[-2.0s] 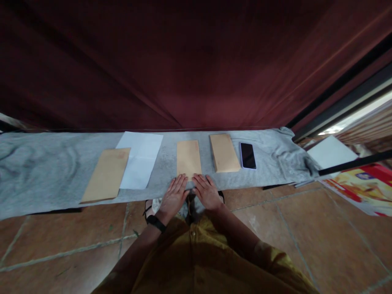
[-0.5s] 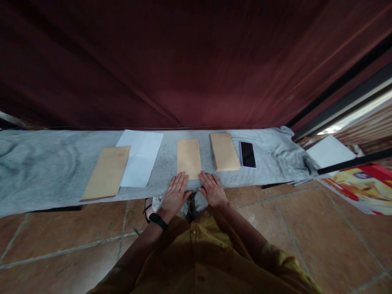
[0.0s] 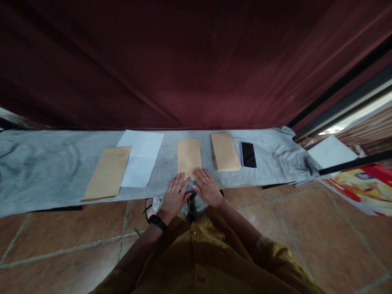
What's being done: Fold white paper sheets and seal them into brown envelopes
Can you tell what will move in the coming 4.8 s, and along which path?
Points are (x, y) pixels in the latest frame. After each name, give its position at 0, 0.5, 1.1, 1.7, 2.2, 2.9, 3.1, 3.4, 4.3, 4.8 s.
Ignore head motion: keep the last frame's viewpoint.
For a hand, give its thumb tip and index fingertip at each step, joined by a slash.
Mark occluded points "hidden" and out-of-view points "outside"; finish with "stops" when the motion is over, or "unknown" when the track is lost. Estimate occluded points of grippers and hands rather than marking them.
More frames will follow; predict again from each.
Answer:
left hand: (189, 193)/(190, 179) (189, 193)/(189, 179) (187, 192)/(184, 177) (190, 193)/(189, 179) (188, 192)/(186, 178) (193, 188)/(191, 173) (198, 187)/(196, 172) (197, 188)/(192, 172) (190, 188)/(183, 172) (184, 181)/(183, 172)
right hand: (194, 187)/(192, 174) (190, 186)/(189, 173) (191, 186)/(189, 172) (191, 185)/(189, 173) (192, 186)/(191, 173) (193, 186)/(191, 174) (194, 186)/(192, 174) (194, 187)/(191, 174) (202, 187)/(200, 174) (202, 180)/(201, 171)

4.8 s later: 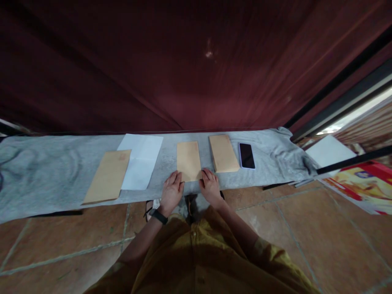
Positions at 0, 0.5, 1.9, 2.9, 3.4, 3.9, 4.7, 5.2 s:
plain brown envelope: (189, 161) (188, 159) (185, 162) (184, 172) (183, 169) (186, 160) (201, 151) (223, 149)
left hand: (183, 183)/(182, 174) (182, 182)/(182, 173) (185, 172)/(183, 172) (164, 168)/(160, 171) (164, 166)/(159, 169) (193, 179)/(188, 173) (200, 172)/(197, 163) (219, 166)/(216, 157)
right hand: (201, 181)/(200, 173) (198, 174)/(200, 170) (201, 176)/(201, 177) (201, 185)/(200, 184) (203, 179)/(202, 179) (198, 175)/(199, 176) (219, 167)/(219, 168) (238, 164)/(237, 165)

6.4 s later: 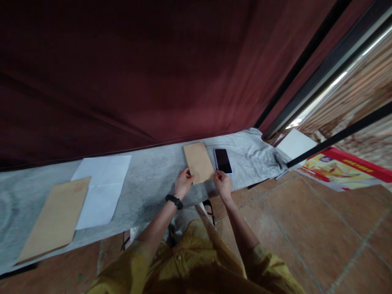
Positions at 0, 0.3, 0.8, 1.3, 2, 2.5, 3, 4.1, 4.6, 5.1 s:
white paper sheet: (99, 190) (99, 190) (99, 190) (99, 190) (99, 190) (99, 190) (93, 193) (155, 192) (157, 191) (152, 187)
left hand: (193, 177)/(190, 169) (194, 179)/(190, 170) (193, 186)/(195, 179) (191, 187)/(196, 180) (186, 191)/(194, 178) (120, 209)/(113, 197) (66, 232)/(35, 232) (129, 205)/(126, 198) (134, 194)/(131, 194) (125, 193)/(123, 196)
right hand: (216, 175)/(215, 172) (216, 175)/(215, 172) (216, 175)/(214, 173) (216, 175)/(214, 173) (220, 179)/(222, 174) (166, 199)/(166, 196) (108, 207)/(110, 207) (179, 201)/(180, 204) (175, 184)/(176, 184) (172, 180)/(174, 179)

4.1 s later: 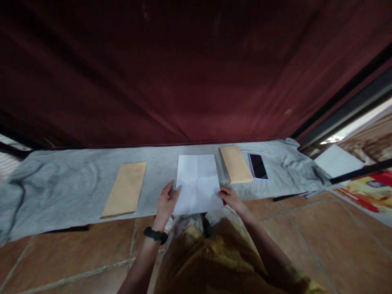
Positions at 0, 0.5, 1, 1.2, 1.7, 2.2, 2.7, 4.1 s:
white paper sheet: (197, 182) (198, 182) (196, 177) (196, 168) (188, 136) (195, 182) (196, 186) (193, 177)
left hand: (179, 189)/(174, 183) (183, 180)/(178, 180) (181, 177)/(177, 179) (178, 168)/(172, 171) (172, 160)/(169, 161) (180, 188)/(178, 186) (179, 192)/(181, 186) (184, 171)/(188, 169)
right hand: (219, 194)/(219, 197) (214, 178)/(214, 179) (214, 173)/(215, 173) (215, 163)/(215, 164) (217, 154)/(214, 153) (215, 186)/(213, 182) (215, 193)/(210, 183) (215, 183)/(212, 183)

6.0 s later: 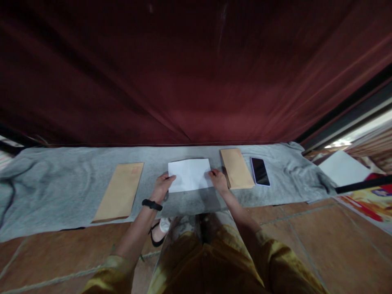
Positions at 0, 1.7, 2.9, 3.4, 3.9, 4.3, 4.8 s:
left hand: (179, 177)/(176, 179) (179, 192)/(179, 198) (176, 176)/(171, 180) stops
right hand: (210, 173)/(210, 177) (208, 191)/(205, 188) (207, 170)/(211, 171) stops

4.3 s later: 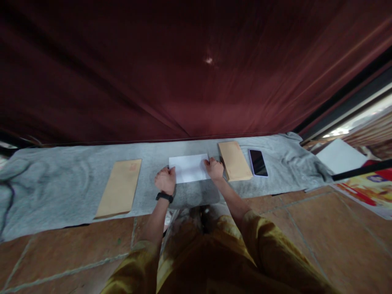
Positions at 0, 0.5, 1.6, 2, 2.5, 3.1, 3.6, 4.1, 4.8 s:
left hand: (173, 169)/(169, 173) (173, 169)/(168, 173) (175, 171)/(177, 164) (177, 169)/(176, 163) (178, 170)/(176, 163) (183, 169)/(176, 164) (182, 170)/(176, 165) (179, 171)/(175, 164) (196, 171)/(191, 162)
right hand: (206, 161)/(210, 164) (205, 161)/(210, 163) (206, 161)/(210, 163) (205, 160)/(210, 162) (205, 160)/(210, 161) (207, 161)/(211, 156) (184, 171)/(184, 164) (198, 170)/(198, 161) (199, 170)/(198, 161)

